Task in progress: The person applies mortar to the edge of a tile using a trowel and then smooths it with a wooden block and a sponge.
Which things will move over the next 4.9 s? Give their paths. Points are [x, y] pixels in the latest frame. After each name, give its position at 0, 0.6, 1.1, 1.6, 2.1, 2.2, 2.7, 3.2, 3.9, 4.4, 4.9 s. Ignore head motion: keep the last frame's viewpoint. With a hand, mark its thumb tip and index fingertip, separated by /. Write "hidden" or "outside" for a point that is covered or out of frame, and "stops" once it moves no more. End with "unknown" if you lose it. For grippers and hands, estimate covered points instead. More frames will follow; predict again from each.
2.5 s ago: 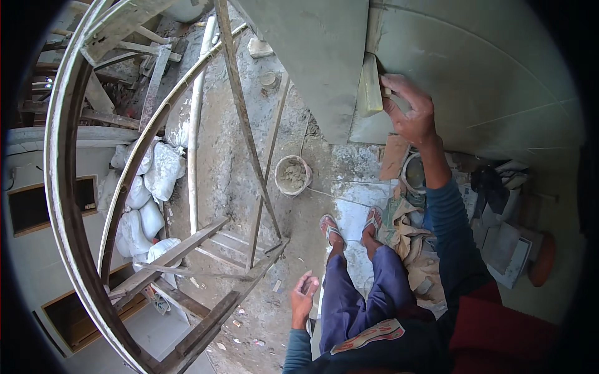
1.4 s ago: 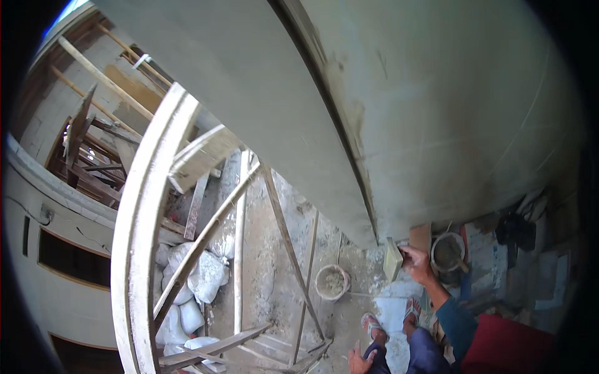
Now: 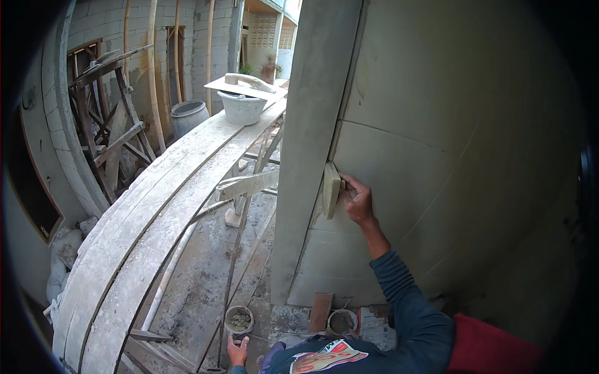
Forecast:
small yellowish wooden float block: [331, 190] [361, 30] [305, 123] [331, 60] [318, 102] [304, 159] [295, 168] [311, 146] [292, 261] [288, 264] [319, 222]
left hand: [247, 337]/[231, 331] [247, 342]/[234, 335] [235, 348]/[223, 343] [240, 343]/[229, 338] [239, 345]/[228, 339] [239, 343]/[229, 337] [240, 337]/[230, 331] [238, 342]/[227, 336] [239, 359]/[230, 353] outside/[223, 373] [231, 370]/[221, 365]
right hand: [343, 182]/[342, 167] [345, 2]/outside [324, 131]/[310, 118] [347, 73]/[339, 56] [335, 120]/[328, 105] [321, 153]/[315, 141] [312, 159]/[309, 153] [327, 149]/[321, 135] [302, 259]/[295, 252] [297, 264]/[292, 256] [325, 221]/[328, 209]

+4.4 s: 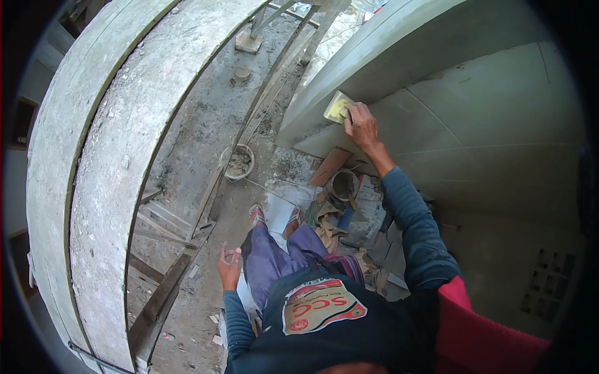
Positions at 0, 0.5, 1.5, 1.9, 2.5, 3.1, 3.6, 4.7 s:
small yellowish wooden float block: [340, 108] [417, 80] [368, 75] [313, 160] [354, 257] [340, 234] [312, 217] [305, 210]
left hand: [237, 248]/[224, 240] [235, 236]/[222, 227] [237, 231]/[223, 223] [254, 215]/[246, 207] [314, 209]/[312, 200] [333, 206]/[336, 200] [323, 189]/[330, 181] [341, 181]/[335, 178]
right hand: [351, 112]/[350, 100] [427, 85]/[435, 73] [375, 85]/[382, 79] [317, 167]/[321, 156] [354, 251]/[357, 253] [344, 237]/[345, 237] [313, 219]/[314, 220] [307, 212]/[307, 213]

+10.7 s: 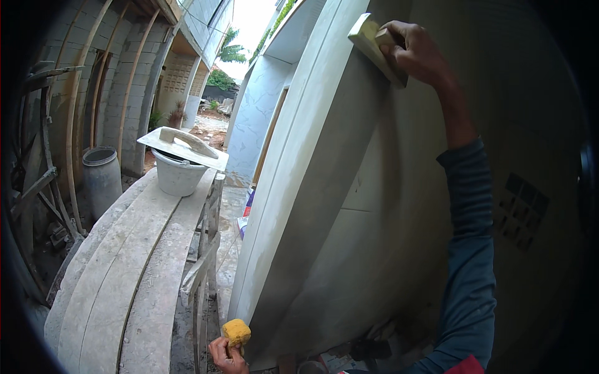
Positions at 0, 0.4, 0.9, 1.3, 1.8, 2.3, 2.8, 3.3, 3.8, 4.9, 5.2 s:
small yellowish wooden float block: [377, 50] [349, 129] [299, 227] [400, 72] [271, 302] [336, 316] [366, 290] [417, 128] [407, 201] [352, 235] [336, 196]
yellow sponge: [236, 332] [226, 336] [230, 340] [225, 347] [226, 325] [323, 17] [247, 246] outside [334, 102] [225, 319] [222, 291]
left hand: [229, 345]/[226, 341] [222, 347]/[218, 344] [228, 351]/[223, 349] [224, 360]/[219, 356] [227, 330]/[217, 325] outside [245, 240]/[245, 231] outside [317, 109]/[329, 99] [223, 325]/[221, 321] [219, 300]/[216, 296]
right hand: [390, 49]/[385, 40] [375, 135]/[368, 116] [324, 228]/[316, 214] [403, 58]/[399, 47] [290, 303]/[282, 292] [339, 322]/[342, 312] [371, 297]/[374, 286] [431, 153]/[442, 131] [412, 209]/[420, 192] [358, 239]/[360, 221] [340, 181]/[340, 165]

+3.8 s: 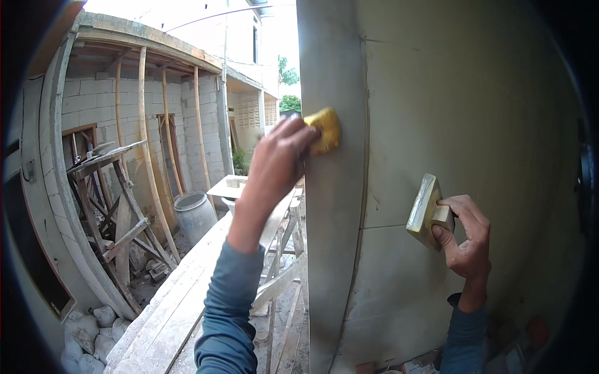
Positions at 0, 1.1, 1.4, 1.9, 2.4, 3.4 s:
small yellowish wooden float block: [428, 213] [376, 256] [349, 221] [325, 350] [356, 362] outside
yellow sponge: [321, 131] [295, 329] [285, 305] [281, 341] [292, 331] [314, 311]
left hand: [308, 145]/[314, 132] [292, 334]/[291, 330] [282, 312]/[280, 309] [280, 345]/[278, 341] [320, 220]/[329, 215] [311, 328]/[311, 324]
right hand: [437, 221]/[444, 199] [382, 260]/[382, 241] [348, 207]/[340, 192] [332, 354]/[327, 347] [365, 366]/[364, 358] outside

